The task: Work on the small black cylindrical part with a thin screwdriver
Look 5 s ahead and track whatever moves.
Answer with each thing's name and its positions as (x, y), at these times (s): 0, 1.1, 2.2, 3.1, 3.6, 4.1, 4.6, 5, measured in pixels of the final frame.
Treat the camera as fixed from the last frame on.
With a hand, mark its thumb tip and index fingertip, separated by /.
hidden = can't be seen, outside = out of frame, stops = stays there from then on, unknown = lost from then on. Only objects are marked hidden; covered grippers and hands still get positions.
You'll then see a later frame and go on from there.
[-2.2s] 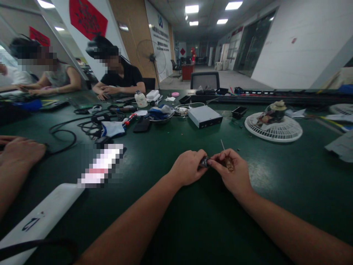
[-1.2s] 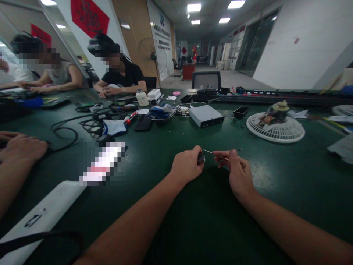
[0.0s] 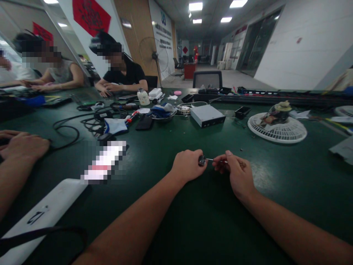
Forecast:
left hand: (206, 161)/(200, 161) (205, 160)/(200, 161) (205, 159)/(200, 159) (201, 155)/(198, 157) (202, 156)/(198, 158) (202, 157)/(198, 158) (204, 158)/(199, 159) (203, 162)/(201, 155)
right hand: (225, 150)/(215, 161) (224, 151)/(214, 164) (225, 153)/(215, 163) (219, 157)/(210, 167) (220, 155)/(212, 167) (212, 159)/(211, 160) (211, 168)/(210, 164) (212, 164)/(215, 164)

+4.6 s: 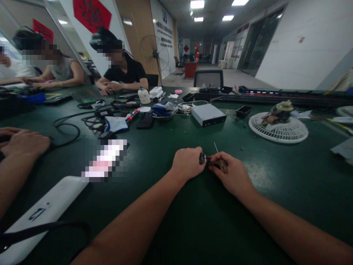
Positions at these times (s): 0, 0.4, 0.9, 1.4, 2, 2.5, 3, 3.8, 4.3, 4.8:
small black cylindrical part: (203, 158) (205, 156) (210, 159) (210, 159) (210, 161) (209, 162) (203, 154) stops
thin screwdriver with amber handle: (221, 160) (225, 159) (229, 156) (229, 157) (230, 157) (227, 156) (226, 154) (224, 162) stops
left hand: (204, 157)/(199, 158) (203, 161)/(201, 154) (208, 163)/(210, 156) (208, 162)/(211, 155) (208, 164)/(211, 157) (208, 163)/(213, 157) (203, 156)/(204, 152) (200, 155)/(200, 154) stops
right hand: (211, 167)/(211, 163) (213, 163)/(216, 163) (215, 160)/(223, 159) (214, 160)/(219, 158) (215, 159)/(223, 158) (213, 161)/(220, 158) (234, 149)/(218, 150) (225, 151)/(215, 162) (226, 150)/(217, 160) (225, 151)/(215, 163)

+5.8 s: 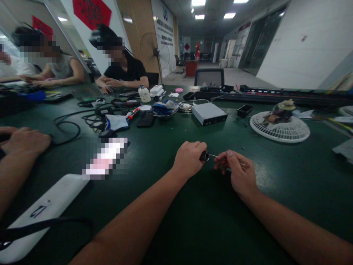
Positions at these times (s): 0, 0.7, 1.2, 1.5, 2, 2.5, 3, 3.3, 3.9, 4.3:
small black cylindrical part: (205, 156) (206, 158) (203, 155) (201, 151) (196, 144) (197, 146) (198, 146) (198, 147) (208, 157) (210, 157)
thin screwdriver with amber handle: (225, 160) (225, 160) (224, 162) (227, 155) (217, 162) (221, 159) (221, 160) (220, 159) (230, 155) (233, 156)
left hand: (203, 155)/(204, 154) (203, 156)/(204, 155) (201, 153)/(202, 153) (198, 151)/(200, 151) (195, 146)/(195, 144) (195, 147)/(197, 146) (196, 148)/(198, 146) (196, 149)/(199, 147) (207, 159)/(210, 154) (210, 161)/(213, 154)
right hand: (226, 150)/(216, 160) (227, 151)/(218, 161) (221, 154)/(213, 161) (226, 152)/(220, 159) (216, 170)/(210, 165) (215, 166)/(214, 161) (214, 163)/(213, 162) (214, 167)/(214, 161) (215, 160)/(223, 156) (217, 157)/(226, 155)

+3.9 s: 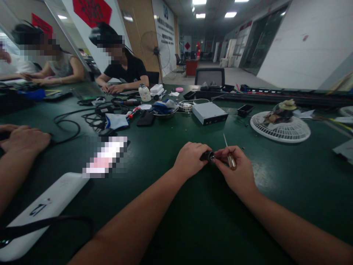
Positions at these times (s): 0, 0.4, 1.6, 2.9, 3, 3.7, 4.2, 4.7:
left hand: (207, 159)/(210, 153) (210, 161)/(213, 153) (207, 155)/(209, 150) (204, 152)/(205, 149) stops
right hand: (215, 159)/(223, 156) (217, 157)/(226, 154) (236, 146)/(221, 149) (230, 148)/(218, 158) (231, 147)/(220, 157) (229, 148)/(219, 159) stops

